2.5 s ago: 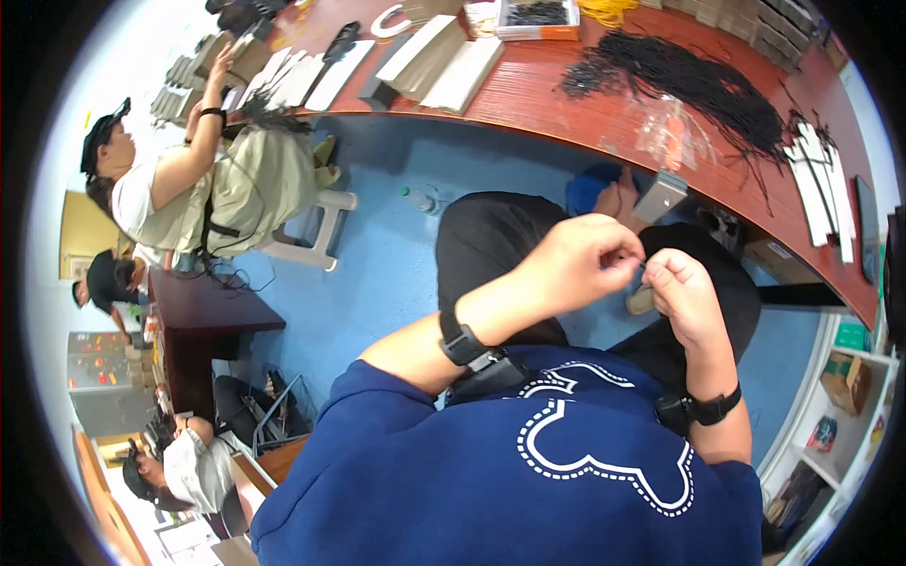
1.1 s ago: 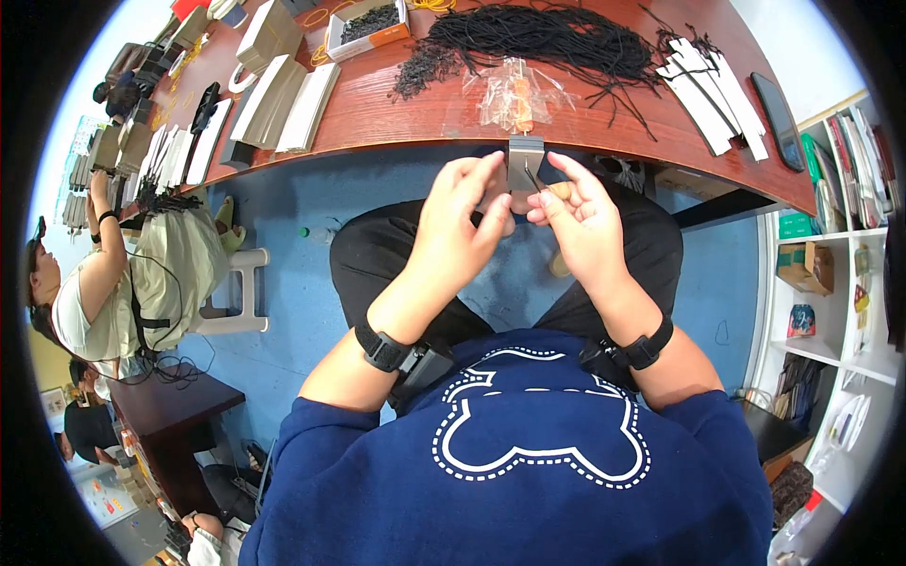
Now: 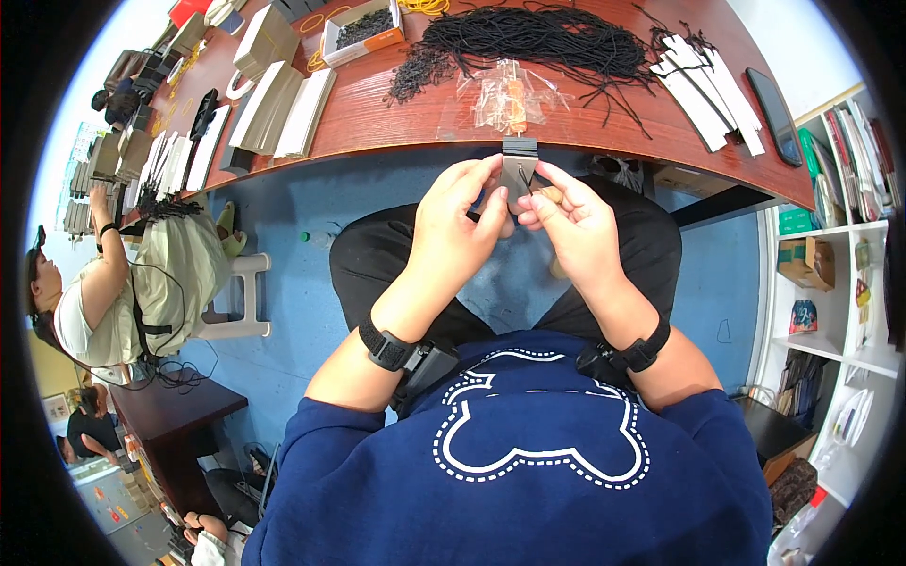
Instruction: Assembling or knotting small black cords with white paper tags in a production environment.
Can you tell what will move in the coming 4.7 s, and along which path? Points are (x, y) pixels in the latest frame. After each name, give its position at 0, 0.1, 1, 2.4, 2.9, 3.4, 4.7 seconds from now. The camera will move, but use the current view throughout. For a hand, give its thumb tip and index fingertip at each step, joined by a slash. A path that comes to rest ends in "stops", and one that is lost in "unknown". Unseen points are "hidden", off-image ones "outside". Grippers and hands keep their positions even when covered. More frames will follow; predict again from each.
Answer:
grey-white paper tag: (518, 181) (519, 182) (520, 169) (517, 295) (611, 192) (697, 57) hidden
short black cord: (527, 181) (527, 183) (524, 218) (500, 284) hidden hidden hidden
left hand: (499, 194)/(500, 158) (499, 195)/(499, 160) (517, 181)/(518, 182) (481, 231)/(479, 247) (474, 157)/(481, 163) (386, 225)/(382, 217) (345, 249)/(341, 242)
right hand: (537, 199)/(536, 165) (538, 200)/(537, 167) (531, 202)/(536, 224) (516, 289)/(518, 298) (625, 229)/(620, 187) (675, 102)/(677, 97) (616, 221)/(625, 204)

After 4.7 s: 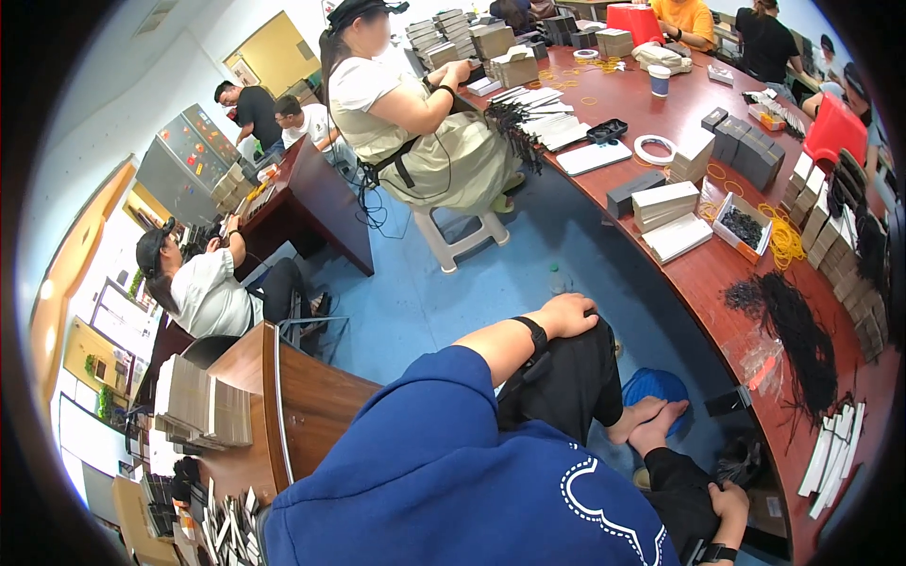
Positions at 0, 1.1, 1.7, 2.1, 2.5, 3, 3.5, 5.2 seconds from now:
grey-white paper tag: hidden hidden (698, 232) (713, 285) (696, 415) (696, 423) (717, 413) hidden
left hand: (593, 318)/(591, 311) (666, 270)/(666, 263) (678, 244)/(679, 228) (688, 313)/(699, 284) (681, 428)/(687, 415) (696, 410)/(700, 407) (718, 399)/(717, 395) (812, 360)/(810, 373)
right hand: (714, 484)/(727, 482) (681, 476)/(679, 466) (662, 464)/(662, 464) (671, 447)/(668, 440) (699, 421)/(694, 425) (703, 426)/(704, 426) (725, 415)/(727, 415) (797, 510)/(798, 499)

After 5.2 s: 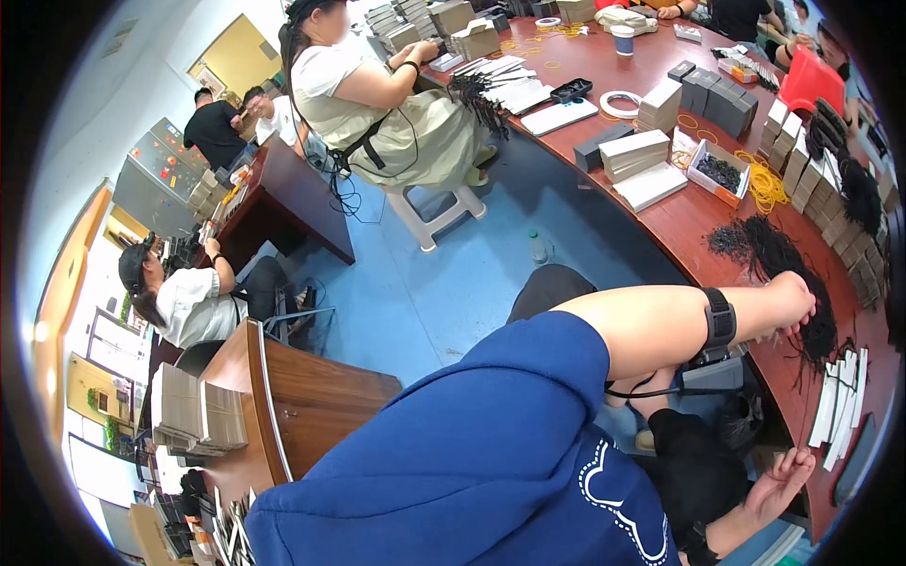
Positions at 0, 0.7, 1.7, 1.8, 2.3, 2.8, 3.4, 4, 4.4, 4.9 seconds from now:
short black cord: hidden (787, 274) (667, 377) (671, 382) (682, 384) (679, 386) (671, 380) (681, 379) (682, 376) (690, 381)
left hand: (807, 304)/(806, 318) (796, 240)/(797, 251) (676, 360)/(685, 357) (679, 362)/(690, 361) (693, 366)/(694, 367) (690, 375)/(697, 370) (691, 354)/(699, 348) (688, 365)/(696, 361) (695, 354)/(696, 351) (698, 351)/(706, 348)
right hand: (809, 463)/(809, 451) (796, 463)/(793, 457) (689, 367)/(694, 365) (686, 368)/(698, 363) (708, 374)/(713, 370) (705, 371)/(708, 370) (708, 375)/(698, 358) (702, 369)/(708, 361) (698, 369)/(695, 367) (702, 373)/(699, 376)

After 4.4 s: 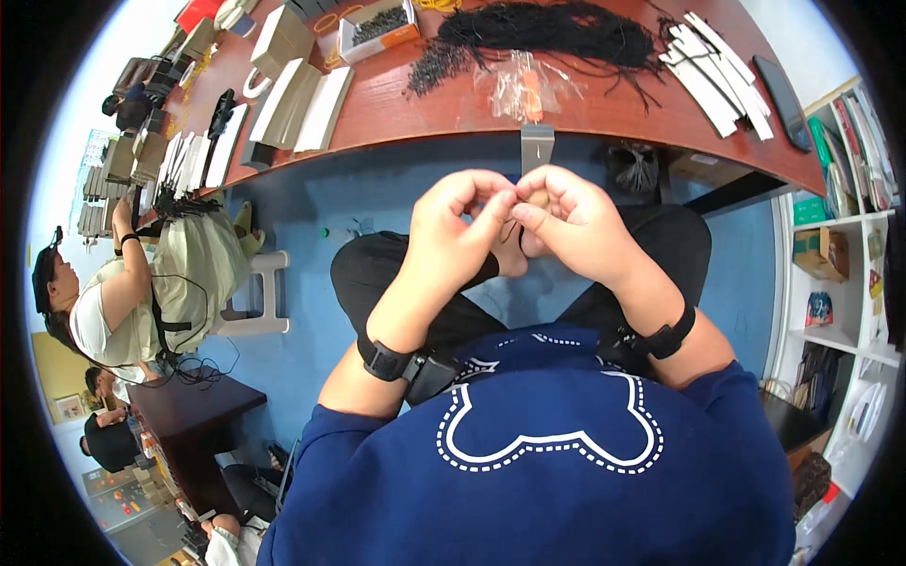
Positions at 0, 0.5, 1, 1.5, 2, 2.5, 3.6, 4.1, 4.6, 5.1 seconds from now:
short black cord: (515, 226) (527, 222) (529, 218) (526, 219) (549, 233) (571, 209) (550, 199) (550, 200) (559, 182) (545, 190)
left hand: (505, 195)/(503, 190) (501, 191)/(510, 177) (507, 197)/(512, 176) (520, 207)/(519, 199) (399, 92)/(388, 92) (394, 77)/(398, 67) (533, 188)/(506, 192) (533, 189)/(509, 196) (543, 186)/(548, 172) (543, 184)/(548, 169)
right hand: (521, 205)/(519, 205) (530, 204)/(531, 209) (537, 203)/(537, 209) (530, 211)/(533, 208) (553, 205)/(555, 207) (588, 170)/(579, 169) (554, 182)/(560, 187) (550, 184)/(556, 189) (570, 192)/(568, 196) (570, 193)/(567, 189)

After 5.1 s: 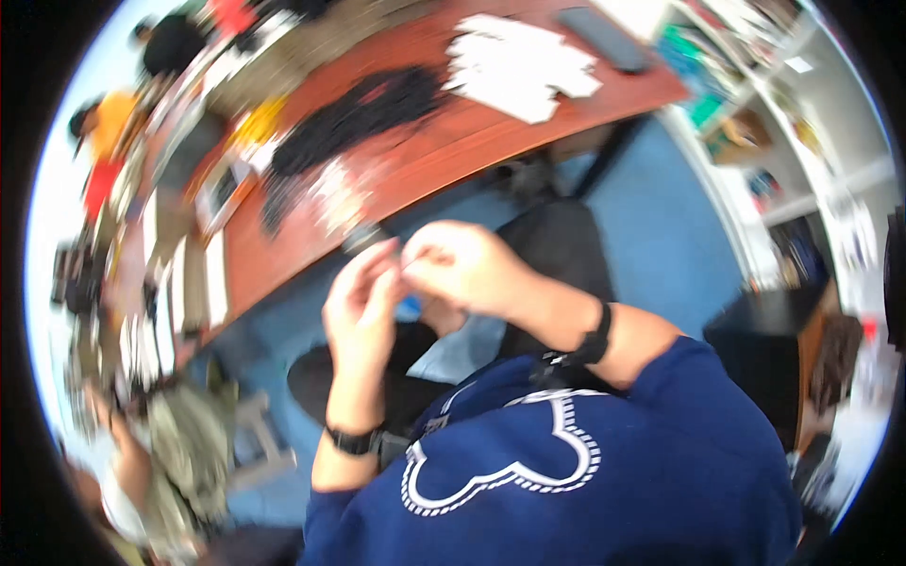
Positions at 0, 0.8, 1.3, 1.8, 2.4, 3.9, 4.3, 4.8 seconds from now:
short black cord: (398, 275) (389, 292) (397, 309) (413, 322) (402, 308) (412, 300) (406, 288) (400, 309)
left hand: (391, 273)/(392, 256) (378, 284)/(381, 283) (402, 311)/(410, 316) (417, 325)/(420, 329) (406, 321)/(400, 323) (397, 311)/(391, 312) (388, 306)/(385, 306) (394, 318)/(388, 306)
right hand: (411, 272)/(410, 268) (402, 295)/(404, 294) (401, 298)/(396, 291) (418, 320)/(415, 318) (407, 309)/(411, 305) (407, 309)/(411, 304) (402, 291)/(403, 290) (401, 306)/(402, 306)

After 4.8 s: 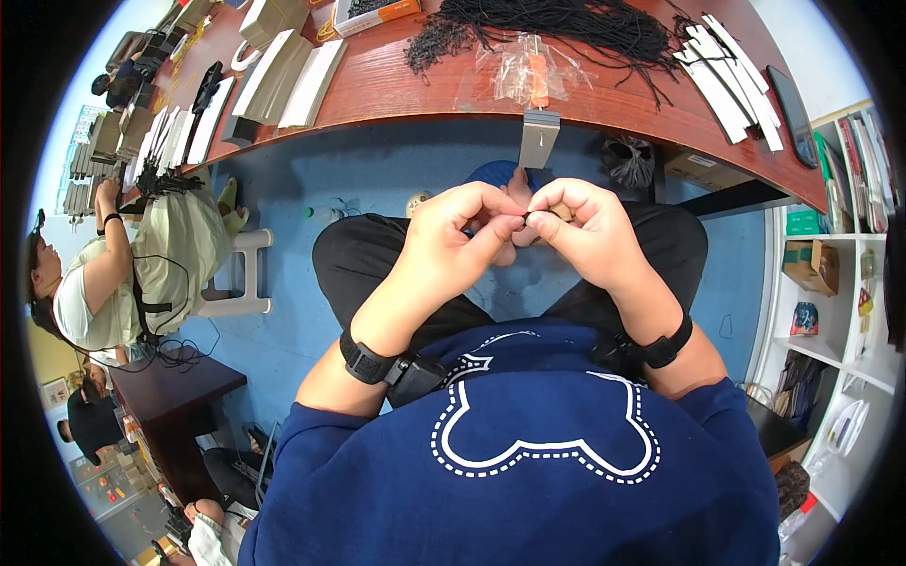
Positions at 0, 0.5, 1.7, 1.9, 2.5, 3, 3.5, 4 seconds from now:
short black cord: (528, 216) (529, 205) (546, 219) (547, 223) hidden hidden hidden (542, 248)
small black safety pin: (522, 216) (523, 209) hidden hidden hidden hidden hidden (549, 228)
left hand: (513, 222)/(514, 206) (512, 202)/(508, 199) (524, 221)/(522, 219) (526, 215)/(523, 211) (530, 221)/(523, 215) (543, 328)/(548, 333) (545, 277)/(547, 275) (529, 226)/(519, 213)
right hand: (533, 214)/(533, 215) (541, 202)/(540, 198) (533, 229)/(535, 224) (546, 236)/(551, 223) (546, 219)/(535, 227) (552, 309)/(542, 298) (550, 279)/(546, 272) (564, 224)/(558, 231)

